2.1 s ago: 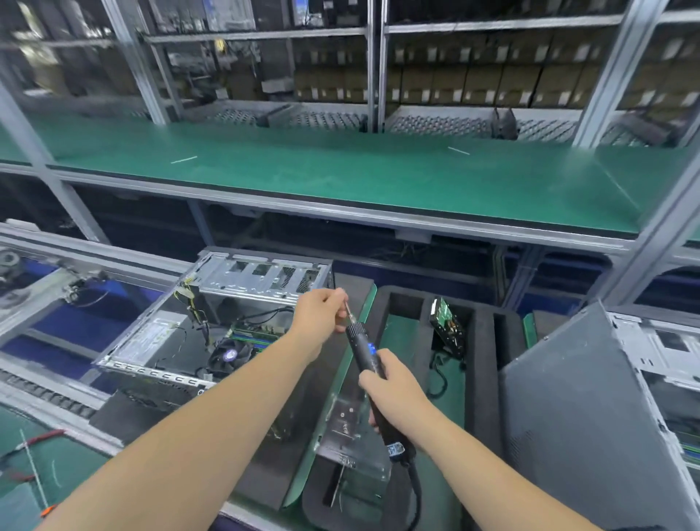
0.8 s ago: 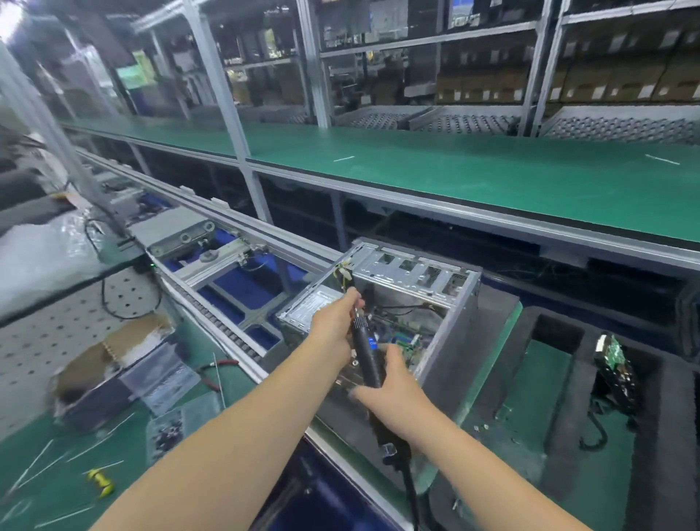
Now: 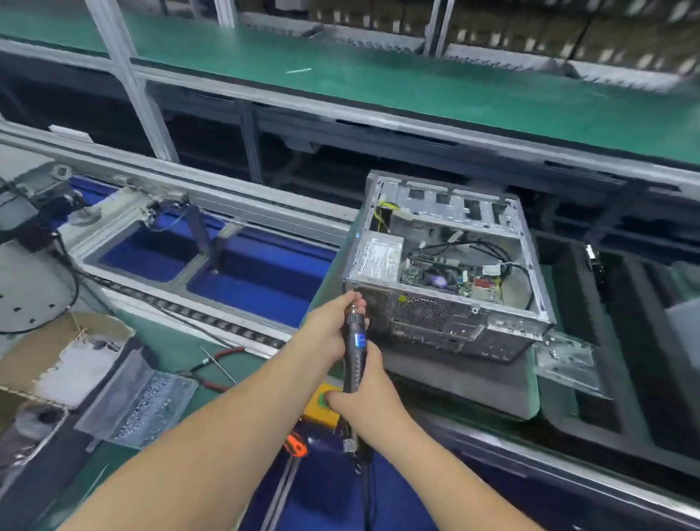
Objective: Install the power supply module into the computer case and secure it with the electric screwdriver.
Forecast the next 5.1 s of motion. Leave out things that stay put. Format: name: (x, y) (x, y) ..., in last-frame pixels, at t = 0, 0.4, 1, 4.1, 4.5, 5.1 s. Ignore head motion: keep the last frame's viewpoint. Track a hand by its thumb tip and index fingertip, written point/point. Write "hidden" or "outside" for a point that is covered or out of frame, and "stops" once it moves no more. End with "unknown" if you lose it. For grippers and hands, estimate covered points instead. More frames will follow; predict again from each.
black corded electric screwdriver: (353, 376) (347, 370) (346, 372) (346, 370) (342, 368) (340, 369)
small metal screw: (354, 298) (360, 293) (358, 291) (356, 286) stops
left hand: (359, 297)/(362, 301) (361, 291)/(364, 295) (359, 291)/(364, 295) (370, 226)/(372, 228) (355, 220)/(361, 215) (358, 294)/(358, 295)
right hand: (327, 399)/(348, 342) (321, 389)/(343, 337) (322, 380)/(344, 333) (323, 374)/(353, 325) (312, 376)/(354, 320) (311, 376)/(356, 322)

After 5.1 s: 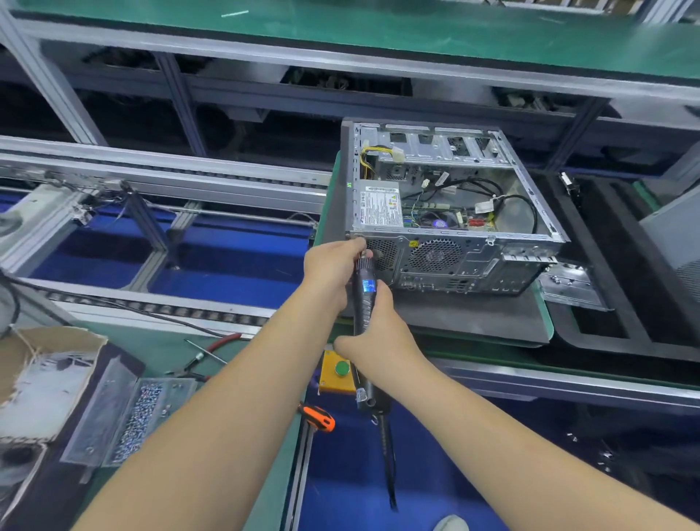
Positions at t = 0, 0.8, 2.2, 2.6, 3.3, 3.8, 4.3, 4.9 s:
black corded electric screwdriver: (365, 328) (360, 324) (373, 327) (451, 323) (657, 293) (642, 290) (643, 284) (668, 259)
clear plastic cover: (571, 286) (571, 286) (571, 286) (571, 286) (571, 286) (652, 273) outside outside
left hand: (367, 246)/(365, 249) (348, 245)/(369, 207) (343, 243)/(369, 207) (350, 227)/(360, 216) (578, 295)/(588, 303) (574, 275)/(568, 279) (576, 241)/(583, 244) (597, 205)/(592, 203)
right hand: (337, 342)/(371, 276) (336, 329)/(364, 278) (349, 311)/(357, 280) (422, 310)/(428, 298) (645, 273)/(637, 276) (629, 275)/(621, 273) (632, 269)/(618, 265) (653, 244)/(641, 238)

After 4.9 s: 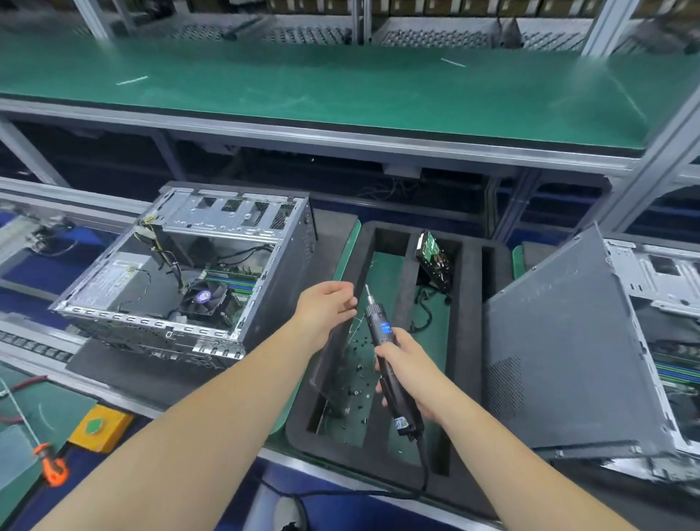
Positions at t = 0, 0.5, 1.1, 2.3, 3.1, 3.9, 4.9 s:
black corded electric screwdriver: (393, 369) (385, 371) (377, 367) (189, 366) (61, 467) (96, 445) (94, 442)
small metal screw: hidden (354, 291) (346, 284) (149, 277) (93, 380) (125, 363) (116, 364)
left hand: (349, 293)/(351, 290) (351, 286)/(356, 283) (344, 281)/(347, 279) (162, 265)/(158, 268) (120, 366)/(111, 375) (126, 373)/(125, 375) (67, 310)/(83, 281)
right hand: (377, 349)/(373, 339) (370, 352)/(365, 341) (360, 349)/(355, 336) (165, 344)/(165, 329) (17, 490)/(83, 415) (61, 459)/(128, 390) (56, 453)/(134, 386)

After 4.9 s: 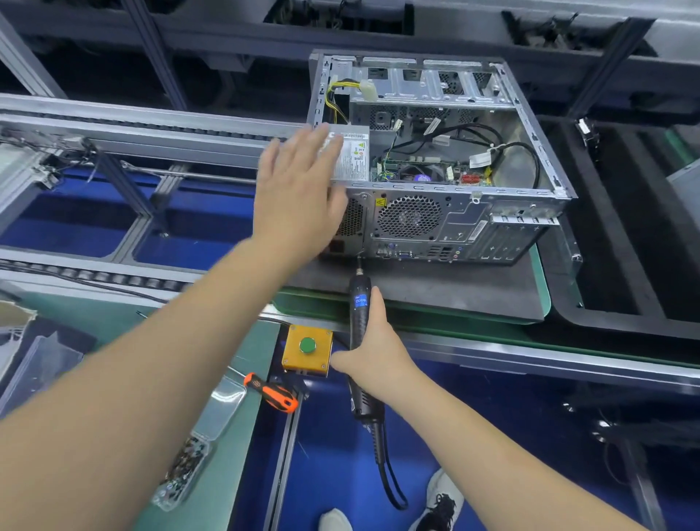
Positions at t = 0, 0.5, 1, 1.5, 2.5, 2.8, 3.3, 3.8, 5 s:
left hand: (332, 179)/(335, 144) (343, 179)/(340, 151) (340, 180)/(340, 152) (337, 182)/(341, 162) (337, 182)/(341, 154) (335, 181)/(339, 153) (302, 192)/(309, 160) (341, 273)/(356, 267) (333, 266)/(354, 257)
right hand: (326, 361)/(376, 283) (326, 357)/(376, 282) (328, 367)/(374, 289) (326, 356)/(376, 287) (330, 348)/(377, 279) (331, 362)/(381, 287) (344, 363)/(384, 288) (345, 357)/(383, 284) (339, 358)/(381, 284)

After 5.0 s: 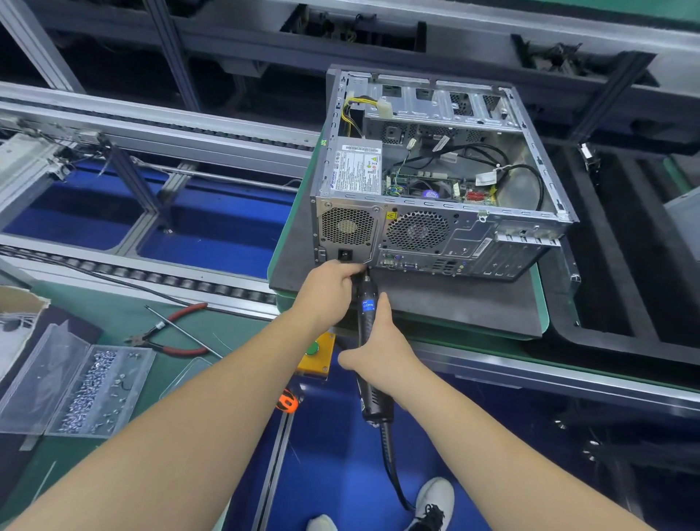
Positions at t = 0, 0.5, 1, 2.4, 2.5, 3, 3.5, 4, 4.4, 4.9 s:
black corded electric screwdriver: (371, 346) (370, 346) (375, 357) (668, 318) (668, 304) (651, 291) stops
clear plastic cover: hidden hidden hidden (608, 262) (608, 258) (584, 250) (586, 236) (577, 215) (575, 207) (575, 207)
left hand: (340, 272)/(361, 264) (348, 275)/(363, 265) (345, 278)/(362, 264) (593, 277)/(588, 278) (599, 259)/(575, 255) (566, 245)/(561, 244) (575, 223)/(571, 222) (574, 221)/(548, 206) (554, 298)/(555, 296) (582, 268)/(587, 269)
right hand: (342, 362)/(386, 292) (340, 362)/(386, 291) (344, 373)/(388, 301) (647, 308)/(651, 297) (650, 295)/(652, 288) (638, 279)/(633, 275) (640, 275)/(633, 275) (638, 275)/(633, 273) stops

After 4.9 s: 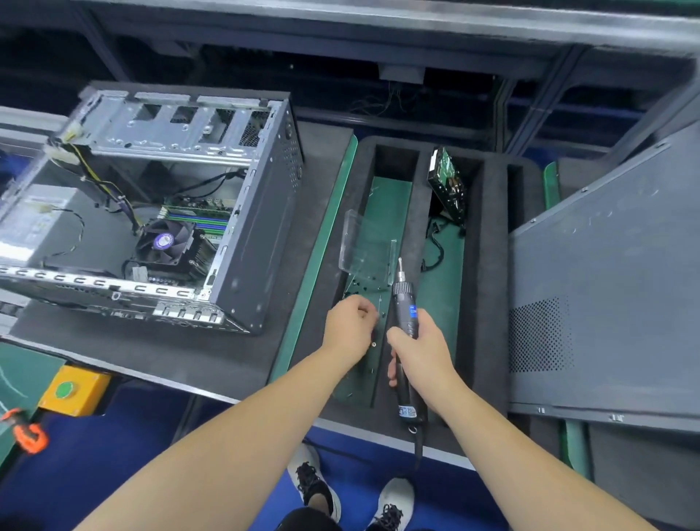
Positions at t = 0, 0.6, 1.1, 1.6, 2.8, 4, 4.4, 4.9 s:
black corded electric screwdriver: (408, 350) (317, 285) (59, 366) outside (0, 416) (15, 404) (26, 401) (9, 411)
small metal screw: hidden (270, 140) outside outside (35, 313) (23, 313) (14, 313) hidden
left hand: (369, 313)/(374, 314) (257, 126)/(271, 137) outside outside (40, 308)/(25, 322) outside/(1, 234) outside/(7, 237) outside/(9, 235)
right hand: (394, 337)/(396, 330) (287, 273)/(291, 255) outside/(19, 336) outside outside/(19, 345) outside/(39, 333) outside/(51, 341) outside/(3, 373)

